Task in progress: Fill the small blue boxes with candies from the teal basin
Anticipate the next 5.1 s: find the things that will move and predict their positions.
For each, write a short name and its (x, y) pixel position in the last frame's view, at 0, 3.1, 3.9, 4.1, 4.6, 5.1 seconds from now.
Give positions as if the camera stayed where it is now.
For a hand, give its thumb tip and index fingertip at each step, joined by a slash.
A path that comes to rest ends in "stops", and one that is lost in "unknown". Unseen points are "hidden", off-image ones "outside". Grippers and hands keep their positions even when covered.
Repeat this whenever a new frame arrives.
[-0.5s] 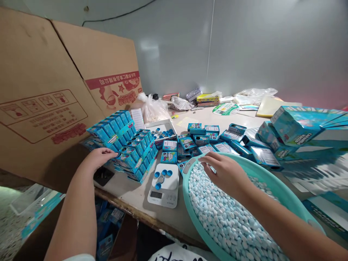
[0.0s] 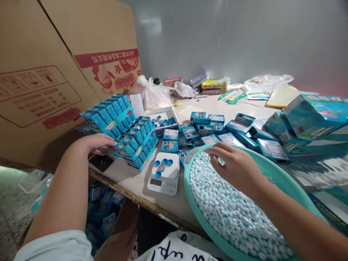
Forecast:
round blue cap: (158, 175) (158, 175) (158, 178) (155, 177) (129, 168) hidden
left hand: (121, 144)/(115, 142) (121, 149)/(123, 147) (158, 181)/(159, 179) (155, 180)/(158, 177) (135, 165)/(135, 159) (135, 131)/(132, 134)
right hand: (214, 155)/(206, 154) (218, 152)/(213, 154) (211, 155)/(208, 157) (209, 156)/(203, 149) (209, 155)/(204, 139) (209, 154)/(208, 132)

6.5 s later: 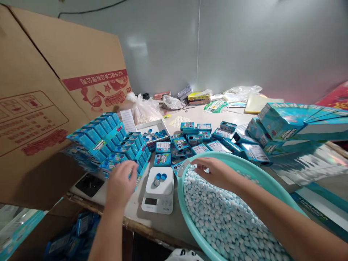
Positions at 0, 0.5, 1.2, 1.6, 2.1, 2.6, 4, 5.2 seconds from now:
round cap with grey top: (157, 183) (157, 183) (157, 183) (156, 181) (154, 181) (154, 181) (154, 181) (150, 186)
left hand: (136, 167)/(137, 165) (128, 141)/(125, 144) (144, 158)/(140, 147) (158, 183)/(156, 182) (129, 148)/(127, 148) (138, 137)/(130, 142) (140, 151)/(141, 146) (155, 187)/(154, 184)
right hand: (196, 169)/(190, 166) (197, 168)/(190, 164) (199, 168)/(193, 166) (199, 173)/(191, 171) (199, 172)/(191, 166) (198, 173)/(190, 164) (203, 180)/(197, 169) (206, 184)/(203, 179)

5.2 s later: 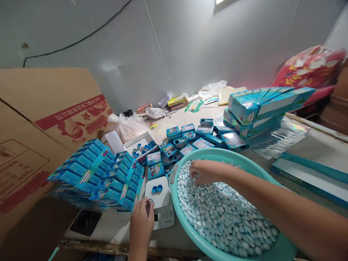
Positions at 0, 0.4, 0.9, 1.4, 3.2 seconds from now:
round cap with grey top: (147, 205) (115, 166) hidden hidden hidden
left hand: (153, 204)/(152, 201) (117, 166)/(116, 164) (121, 154)/(122, 156) (138, 147)/(139, 145) unknown
right hand: (197, 185)/(194, 181) (197, 185)/(190, 178) (196, 183)/(190, 178) (193, 180)/(190, 177) (193, 177)/(193, 177)

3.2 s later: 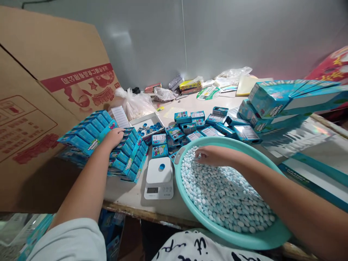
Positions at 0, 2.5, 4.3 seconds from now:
teal cardboard display tray: (318, 178) (165, 185) (156, 174)
right hand: (198, 160)/(198, 160) (182, 210)/(175, 211) (180, 214)/(178, 209)

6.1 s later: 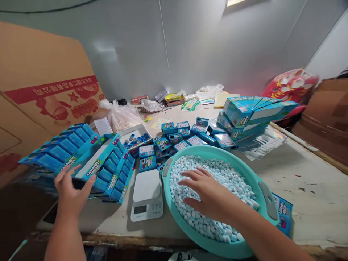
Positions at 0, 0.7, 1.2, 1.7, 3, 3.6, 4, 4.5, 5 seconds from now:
left hand: (95, 176)/(81, 165) (95, 183)/(77, 172) (139, 175)/(124, 164) (157, 164)/(151, 156) (160, 160)/(161, 156) (158, 171)/(161, 170) (158, 176)/(158, 174) (155, 175)/(157, 170) (144, 137)/(142, 132)
right hand: (185, 202)/(177, 185) (201, 200)/(192, 202) (196, 212)/(186, 200) (202, 221)/(189, 203) (205, 216)/(193, 207) (206, 207)/(198, 205) (207, 211)/(198, 211) (213, 204)/(204, 203) (217, 200)/(210, 198)

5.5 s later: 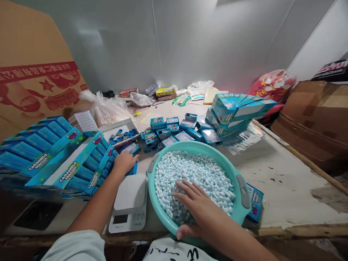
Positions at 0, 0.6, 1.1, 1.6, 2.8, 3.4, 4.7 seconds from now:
small blue candy box: (129, 168) (119, 158) (122, 187) (103, 198) (165, 159) (182, 158) (177, 160)
handful of blue and white candies: hidden hidden hidden hidden (181, 169) (195, 163) (200, 148)
left hand: (139, 155)/(133, 161) (121, 158)/(118, 153) (116, 179)/(105, 175) (109, 195)/(106, 184) (176, 157)/(164, 148) (187, 151)/(188, 137) (190, 164)/(195, 152)
right hand: (175, 245)/(171, 194) (186, 205)/(179, 182) (182, 215)/(178, 184) (194, 200)/(189, 171) (181, 176)/(174, 162) (185, 170)/(187, 163) (200, 136)/(203, 138)

